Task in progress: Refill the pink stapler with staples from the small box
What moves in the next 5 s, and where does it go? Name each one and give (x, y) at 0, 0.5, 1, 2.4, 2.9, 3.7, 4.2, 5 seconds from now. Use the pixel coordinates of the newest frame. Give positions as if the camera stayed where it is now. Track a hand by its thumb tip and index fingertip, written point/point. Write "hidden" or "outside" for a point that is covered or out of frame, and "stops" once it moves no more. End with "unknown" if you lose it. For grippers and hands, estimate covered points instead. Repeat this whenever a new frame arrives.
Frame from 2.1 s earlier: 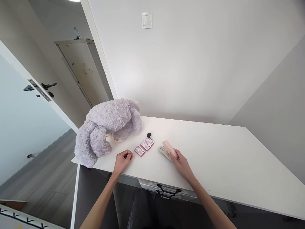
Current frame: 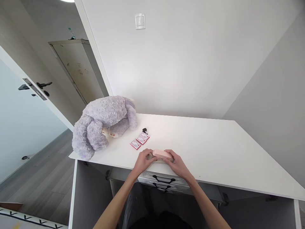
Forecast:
pink stapler: (162, 155) (163, 156) (163, 156) (164, 155) (166, 156) (171, 158) (172, 155) (173, 155)
left hand: (159, 157)/(156, 156) (161, 158)/(156, 158) (161, 160)/(158, 158) (159, 156)/(158, 158) (163, 161)/(163, 160) (162, 163)/(161, 157) (160, 157)/(160, 150) (141, 151)/(133, 141)
right hand: (164, 158)/(163, 153) (165, 157)/(164, 152) (165, 157)/(163, 153) (164, 158)/(164, 153) (168, 156)/(166, 152) (182, 151)/(180, 148) (191, 156)/(192, 150) (194, 156)/(194, 153)

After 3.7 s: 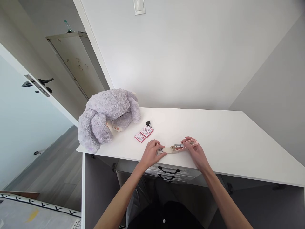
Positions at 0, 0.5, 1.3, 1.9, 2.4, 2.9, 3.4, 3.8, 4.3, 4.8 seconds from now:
small red and white staple box: (140, 137) (140, 137) (140, 137) (149, 145) (155, 151) (162, 153) (161, 153) (164, 147) stops
left hand: (166, 154)/(165, 148) (164, 149)/(164, 142) (145, 143)/(137, 133) (154, 151)/(145, 137) (157, 156)/(155, 148) (164, 159)/(162, 151) (164, 159)/(162, 150) (160, 152)/(159, 146) (158, 151)/(159, 145) (158, 150)/(159, 146)
right hand: (187, 142)/(185, 139) (196, 147)/(197, 141) (199, 146)/(199, 144) (200, 146)/(199, 144) (202, 152)/(199, 151) (178, 160)/(175, 158) (171, 158)/(166, 154) (175, 155)/(169, 149) stops

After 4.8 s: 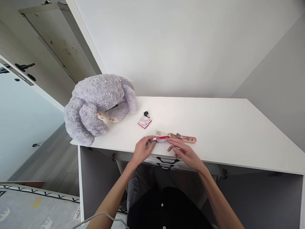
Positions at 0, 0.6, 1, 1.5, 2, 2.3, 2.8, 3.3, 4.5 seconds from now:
small red and white staple box: (162, 139) (162, 139) (163, 138) (164, 138) (164, 138) (164, 138) (161, 140) (143, 133) (140, 130)
left hand: (155, 142)/(156, 137) (153, 142)/(155, 138) (154, 143)/(155, 136) (156, 142)/(156, 139) (157, 143)/(156, 142) (157, 143)/(156, 142) (158, 144)/(157, 142) (138, 130)/(139, 133) (153, 140)/(162, 130)
right hand: (174, 148)/(166, 142) (174, 149)/(167, 141) (174, 148)/(167, 140) (176, 147)/(169, 140) (175, 149)/(169, 138) (174, 150)/(168, 139) (174, 152)/(167, 141) (172, 150)/(167, 146) (157, 145)/(158, 145)

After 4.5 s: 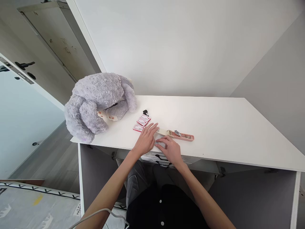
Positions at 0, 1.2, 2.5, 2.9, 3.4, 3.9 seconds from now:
pink stapler: (174, 134) (171, 134) (168, 134) stops
strip of metal staples: (156, 143) (189, 129) (177, 130) (175, 130) stops
right hand: (156, 143)/(157, 143) (190, 123)/(186, 130) (177, 128)/(177, 131) (177, 129)/(175, 131) (176, 128)/(175, 130) (179, 126)/(177, 130)

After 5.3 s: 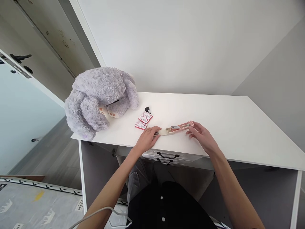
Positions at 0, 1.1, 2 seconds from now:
pink stapler: (173, 129) (163, 130) (163, 131)
left hand: (159, 136)/(161, 129) (161, 137)/(160, 126) (161, 137)/(157, 123)
right hand: (190, 126)/(187, 123) (164, 129)/(163, 125) (168, 132)/(164, 124)

